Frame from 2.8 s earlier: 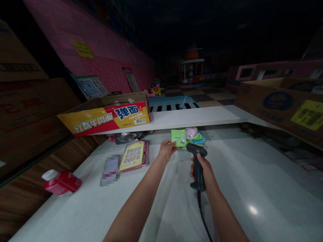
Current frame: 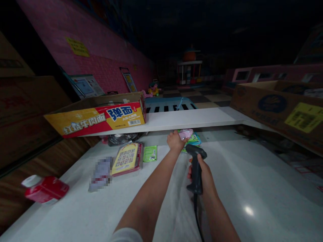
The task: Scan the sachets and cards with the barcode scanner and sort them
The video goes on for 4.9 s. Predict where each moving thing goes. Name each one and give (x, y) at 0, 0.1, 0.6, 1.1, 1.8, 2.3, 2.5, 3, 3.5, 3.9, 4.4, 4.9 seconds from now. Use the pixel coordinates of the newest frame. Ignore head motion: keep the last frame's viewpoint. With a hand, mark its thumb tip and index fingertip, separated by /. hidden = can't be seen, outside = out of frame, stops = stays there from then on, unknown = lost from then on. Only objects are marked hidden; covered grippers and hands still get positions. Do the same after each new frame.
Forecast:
black barcode scanner: (196, 167) (196, 167) (188, 174) (181, 185) (184, 181) (183, 182) (183, 181) (183, 181) (189, 174) (201, 167) (201, 165) (187, 177)
pink sachet: (186, 134) (185, 134) (162, 151) (152, 160) (152, 164) (149, 170) (150, 168) (148, 166) stops
green sachet: hidden hidden (185, 137) (185, 137) (185, 137) (185, 137) (185, 137) (185, 137) (185, 137) (185, 137) (188, 135) (160, 160)
left hand: (187, 138)/(177, 134) (187, 139)/(177, 135) (162, 156)/(160, 157) (151, 166)/(150, 168) (152, 165)/(151, 165) (152, 178)/(152, 172) (158, 177)/(159, 168) (151, 176)/(156, 167) (158, 170)/(160, 163) (180, 141)/(179, 139) (189, 137)/(183, 135) (159, 165)/(156, 166)
right hand: (198, 154)/(190, 161) (197, 154)/(190, 161) (186, 160)/(182, 167) (174, 174)/(175, 182) (179, 167)/(178, 175) (179, 168)/(178, 175) (178, 168)/(177, 176) (178, 168)/(177, 176) (186, 161)/(184, 168) (203, 154)/(196, 160) (204, 153)/(196, 158) (182, 164)/(180, 169)

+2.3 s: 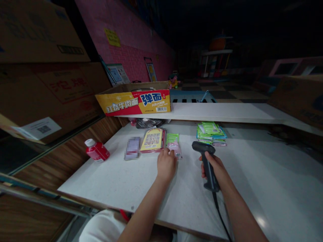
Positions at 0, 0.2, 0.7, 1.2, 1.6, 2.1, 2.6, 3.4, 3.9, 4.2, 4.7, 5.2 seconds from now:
black barcode scanner: (207, 165) (207, 164) (207, 164) (213, 159) (226, 155) (227, 154) (212, 161) (206, 169) (208, 164) stops
green sachet: (208, 128) (208, 128) (208, 128) (208, 128) (208, 128) (212, 125) (183, 144) (175, 146) (177, 141) (175, 139) (173, 137) (171, 136)
left hand: (175, 157)/(174, 153) (179, 158)/(180, 151) (173, 156)/(177, 150) (180, 152)/(182, 147) (203, 130)/(202, 128) (214, 128)/(207, 125) (183, 147)/(179, 148) (175, 150)/(173, 151) (175, 142)/(172, 142) unknown
right hand: (204, 152)/(201, 159) (204, 151)/(201, 159) (204, 152)/(201, 159) (212, 147)/(208, 154) (232, 143)/(221, 149) (233, 142)/(222, 147) (209, 148)/(204, 154) (199, 158)/(199, 165) (205, 151)/(203, 159) stops

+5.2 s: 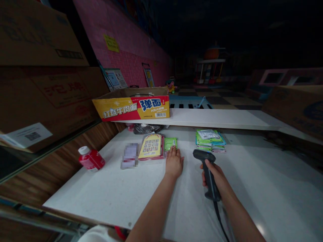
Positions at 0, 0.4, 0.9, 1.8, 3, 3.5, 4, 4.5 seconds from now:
black barcode scanner: (208, 173) (209, 171) (221, 161) (231, 160) (217, 180) (218, 173) (219, 173) (226, 164)
silver-white sachet: (208, 134) (208, 134) (208, 134) (211, 135) (183, 163) (172, 158) (174, 159) (180, 159)
left hand: (183, 158)/(179, 150) (182, 157)/(179, 151) (180, 157)/(181, 153) (205, 137)/(203, 129) (179, 160)/(178, 159) (172, 162)/(171, 156) (179, 166)/(179, 161) (188, 152)/(189, 148)
right hand: (205, 159)/(202, 167) (205, 158)/(202, 165) (216, 149)/(213, 154) (231, 148)/(223, 153) (208, 169)/(207, 175) (213, 160)/(211, 167) (213, 160)/(211, 166) (223, 152)/(220, 159)

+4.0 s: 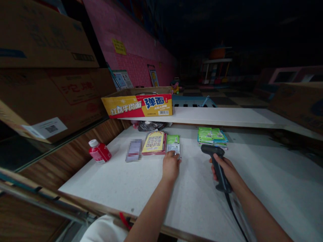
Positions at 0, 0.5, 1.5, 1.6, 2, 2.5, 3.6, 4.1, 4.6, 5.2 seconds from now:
black barcode scanner: (218, 167) (225, 159) (222, 162) (219, 164) (212, 174) (213, 173) (215, 167) (215, 168) (222, 162) (234, 157)
green sachet: (209, 133) (209, 133) (189, 138) (183, 145) (176, 147) (176, 146) (173, 141) stops
left hand: (179, 161)/(180, 156) (189, 147)/(190, 144) (192, 143)/(189, 143) (185, 149)/(182, 150) (177, 152)/(175, 153) (178, 152)/(176, 153) (179, 153)/(175, 146) (184, 154)/(179, 146) (188, 149)/(188, 144) (217, 130)/(206, 129)
right hand: (213, 154)/(211, 161) (223, 147)/(220, 154) (219, 149)/(213, 154) (214, 153)/(209, 158) (203, 165)/(202, 170) (206, 163)/(204, 169) (210, 155)/(208, 162) (209, 155)/(207, 162) (217, 149)/(216, 156) (237, 143)/(230, 150)

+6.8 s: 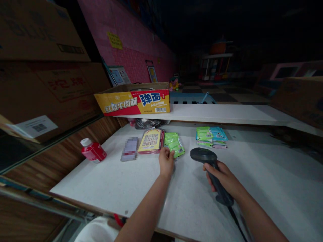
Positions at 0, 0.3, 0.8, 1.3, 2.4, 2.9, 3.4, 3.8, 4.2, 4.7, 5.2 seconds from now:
black barcode scanner: (213, 174) (214, 171) (214, 171) (214, 172) (219, 166) (225, 159) (224, 159) (217, 166) (214, 173) (214, 172) (213, 169)
green sachet: (204, 134) (204, 134) (204, 134) (204, 134) (204, 134) (204, 131) (200, 136) (182, 145) (176, 144) (178, 147) (170, 134)
left hand: (174, 150)/(170, 152) (170, 150)/(168, 149) (171, 155)/(172, 151) (174, 161)/(178, 154) (178, 154)/(180, 149) (203, 133)/(194, 130) (200, 137)/(193, 136) (179, 150)/(176, 152) (175, 150)/(172, 153) (177, 150)/(174, 152) (167, 134)/(167, 132)
right hand: (204, 164)/(205, 169) (206, 160)/(205, 166) (206, 160)/(205, 165) (206, 160)/(206, 165) (212, 152)/(211, 158) (222, 145)/(219, 152) (221, 146)/(217, 152) (212, 152)/(208, 158) (205, 162)/(205, 168) (206, 159)/(206, 165) (206, 156)/(206, 163)

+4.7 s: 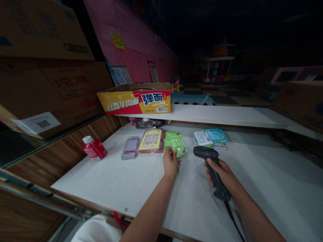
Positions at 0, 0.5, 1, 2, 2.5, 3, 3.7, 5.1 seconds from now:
black barcode scanner: (213, 171) (213, 169) (213, 170) (215, 167) (225, 159) (218, 164) (211, 176) (216, 169)
green sachet: (178, 147) (171, 134) stops
silver-white sachet: (203, 138) (203, 138) (203, 138) (203, 138) (202, 135) (186, 142) (177, 144) (171, 145)
left hand: (177, 150)/(174, 151) (168, 134)/(168, 132) (174, 145)/(173, 142) (180, 145)/(180, 139) (201, 139)/(193, 137) (178, 142)/(177, 142) (171, 145)/(171, 144) (171, 151)/(168, 148)
right hand: (206, 159)/(205, 165) (206, 156)/(206, 163) (206, 157)/(205, 163) (209, 153)/(208, 159) (223, 145)/(219, 152) (213, 152)/(209, 157) (201, 169)/(203, 175) (210, 155)/(208, 161)

